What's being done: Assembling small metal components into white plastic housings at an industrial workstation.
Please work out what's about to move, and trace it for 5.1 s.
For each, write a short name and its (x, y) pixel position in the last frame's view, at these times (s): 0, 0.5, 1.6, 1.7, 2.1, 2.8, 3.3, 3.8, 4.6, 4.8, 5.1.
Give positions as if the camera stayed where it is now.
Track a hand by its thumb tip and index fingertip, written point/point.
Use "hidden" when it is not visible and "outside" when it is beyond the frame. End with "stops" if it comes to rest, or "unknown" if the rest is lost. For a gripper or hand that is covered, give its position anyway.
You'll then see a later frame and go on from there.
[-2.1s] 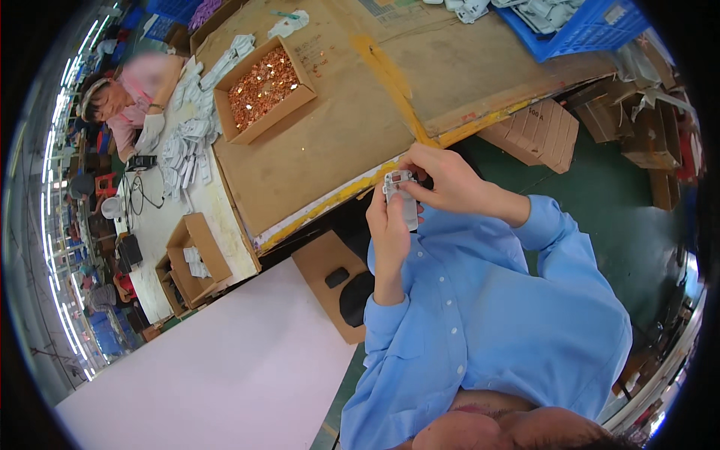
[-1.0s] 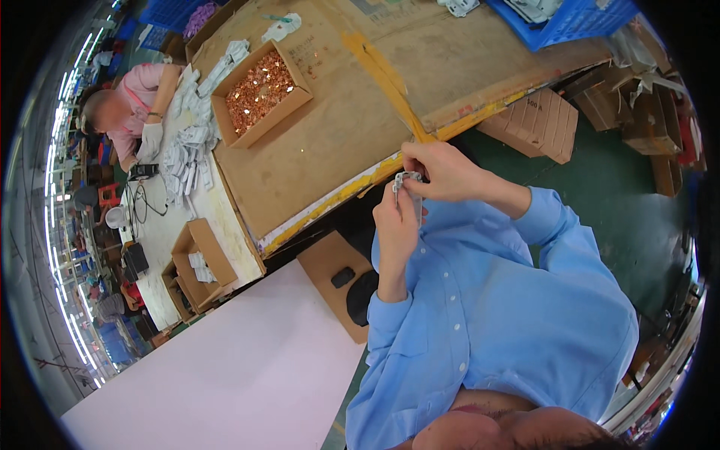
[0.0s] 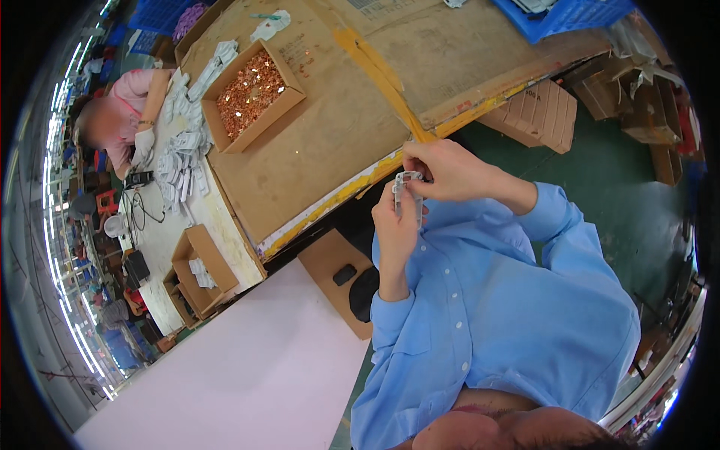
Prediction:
white plastic housing: (409, 195) (404, 187) (173, 196) hidden hidden hidden hidden hidden hidden hidden hidden
white plastic housing: hidden hidden hidden hidden hidden hidden hidden hidden (309, 228) (323, 224) (326, 222)
left hand: (405, 186)/(414, 178) (404, 182)/(409, 173) (159, 192)/(153, 208) (166, 193)/(153, 209) (218, 226)/(202, 220) (340, 217)/(331, 206) (358, 221)/(347, 210) (359, 221)/(349, 209) (292, 228)/(297, 215) (302, 219)/(310, 206) (308, 218)/(317, 205)
right hand: (413, 184)/(417, 168) (409, 178)/(412, 162) (504, 8)/outside (506, 6)/outside outside outside outside outside (281, 129)/(274, 124) (259, 84)/(258, 82) (263, 86)/(260, 84)

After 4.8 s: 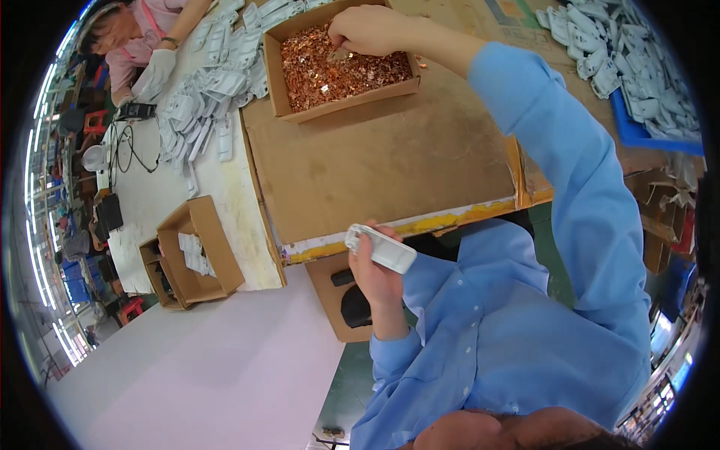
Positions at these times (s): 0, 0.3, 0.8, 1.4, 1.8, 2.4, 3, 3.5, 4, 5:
white plastic housing: (381, 249) (393, 253) (395, 252) (428, 243) (470, 254) (470, 251) (478, 252) (481, 256) (489, 254) (484, 260)
small copper contact: hidden hidden hidden hidden (511, 236) (502, 259) (477, 252) hidden hidden hidden
left hand: (358, 236)/(368, 222) (370, 241)/(384, 226) (374, 239)/(386, 225) (420, 232)/(422, 209) (472, 256)/(470, 227) (475, 250)/(472, 231) (476, 259)/(477, 224) (482, 263)/(481, 229) (487, 258)/(490, 234) (482, 254)/(486, 236)
right hand: (348, 46)/(345, 43) (345, 49)/(341, 46) (345, 42)/(339, 39) (470, 148)/(469, 147) (520, 229)/(518, 228) (509, 257)/(508, 251) (486, 253)/(488, 250) (492, 253)/(495, 250) (495, 251)/(503, 233) (493, 254)/(497, 242)

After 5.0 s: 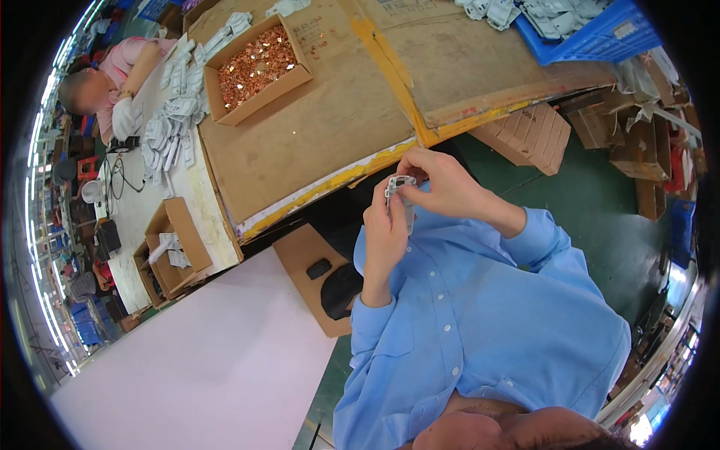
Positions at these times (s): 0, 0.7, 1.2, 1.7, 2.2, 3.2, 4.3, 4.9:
white plastic housing: (401, 198) (399, 199) (399, 198) (399, 198) (399, 199) (409, 191) (266, 158) (171, 131)
left hand: (396, 192)/(398, 177) (395, 196)/(398, 180) (396, 192)/(398, 178) (395, 194)/(397, 180) (396, 193)/(401, 181) (408, 187)/(411, 173) (265, 169)/(268, 170) (167, 126)/(157, 132)
right hand: (406, 190)/(408, 177) (405, 191)/(403, 177) (406, 192)/(406, 177) (405, 191)/(404, 178) (404, 189)/(407, 180) (417, 184)/(416, 173) (468, 50)/(469, 20) (499, 15)/outside

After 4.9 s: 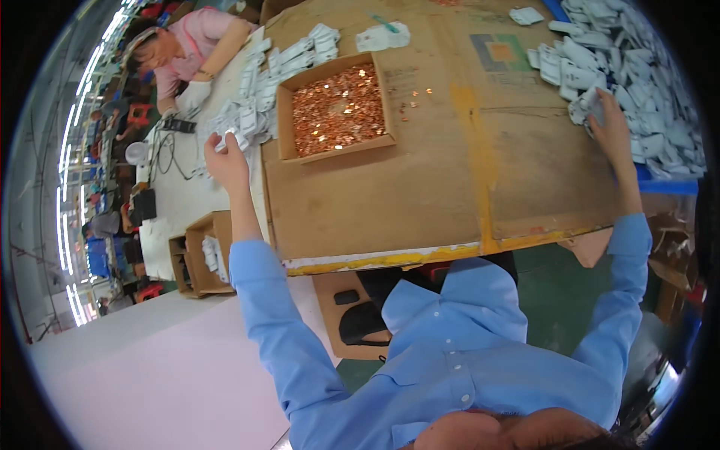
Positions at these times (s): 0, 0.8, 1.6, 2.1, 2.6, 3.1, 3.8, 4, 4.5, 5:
white plastic housing: (229, 142) (269, 157) stops
white plastic housing: (585, 105) (368, 267) (375, 270) (390, 259) (432, 286) (431, 285) (433, 283) (435, 282) (431, 284) (427, 278)
small copper contact: hidden hidden hidden (403, 219) (431, 274) hidden hidden hidden hidden hidden
left hand: (226, 139)/(214, 140) (369, 266)/(370, 247) (377, 270)/(379, 256) (390, 263)/(386, 241) (434, 287)/(436, 259) (426, 279)/(432, 257) (430, 275)/(439, 264) (430, 275)/(439, 263) (430, 279)/(437, 264) (427, 275)/(431, 262)
right hand: (594, 111)/(596, 84) (378, 200)/(366, 181) (345, 93)/(341, 90) (405, 222)/(411, 216) (438, 279)/(439, 274) (436, 280)/(441, 265) (438, 276)/(443, 266) (438, 276)/(443, 267) (438, 282)/(442, 269) (435, 276)/(435, 264)

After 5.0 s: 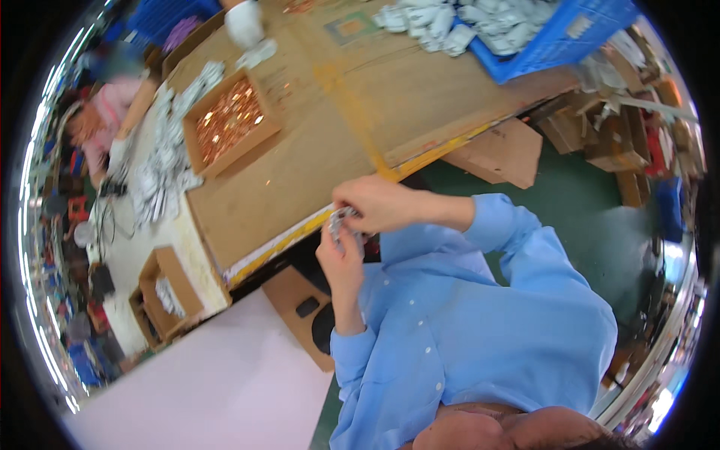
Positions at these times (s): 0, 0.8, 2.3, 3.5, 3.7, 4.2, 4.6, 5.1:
white plastic housing: (347, 226) (162, 188) hidden hidden hidden hidden hidden hidden
white plastic housing: (458, 39) (443, 44) (263, 244) (306, 218) (339, 215) (355, 225) (349, 238) (356, 231)
small copper contact: hidden hidden hidden (303, 193) (334, 199) (344, 207) (340, 217) (341, 217)
left hand: (345, 223)/(347, 213) (169, 190)/(171, 197) (268, 253)/(276, 228) (295, 217)/(321, 195) (316, 211)/(352, 196) (333, 225)/(352, 207) (332, 237)/(341, 213) (342, 233)/(348, 210)
right hand: (351, 218)/(347, 209) (455, 56)/(451, 25) (240, 106)/(240, 103) (311, 188)/(312, 187) (343, 202)/(342, 199) (352, 209)/(351, 195) (350, 222)/(345, 201) (354, 220)/(346, 201)

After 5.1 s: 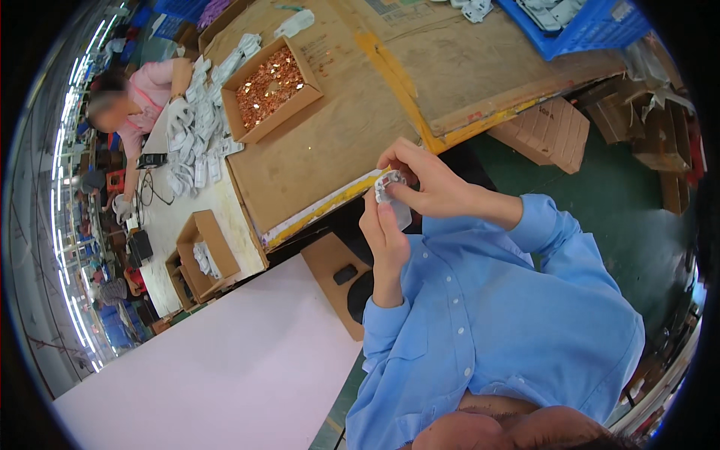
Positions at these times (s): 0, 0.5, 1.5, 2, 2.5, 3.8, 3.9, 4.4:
white plastic housing: (394, 199) (392, 195) (386, 198) (394, 200) (399, 202) (399, 196) (399, 201) (268, 179)
left hand: (381, 201)/(388, 178) (378, 202)/(384, 178) (374, 196)/(370, 176) (387, 193)/(384, 177) (394, 194)/(393, 179) (399, 193)/(402, 187) (400, 195)/(399, 183) (271, 200)/(273, 197)
right hand: (393, 188)/(386, 169) (389, 185)/(384, 168) (386, 189)/(381, 174) (394, 189)/(397, 179) (400, 193)/(405, 180) (404, 190)/(404, 179) (402, 189)/(401, 179) (388, 112)/(388, 99)

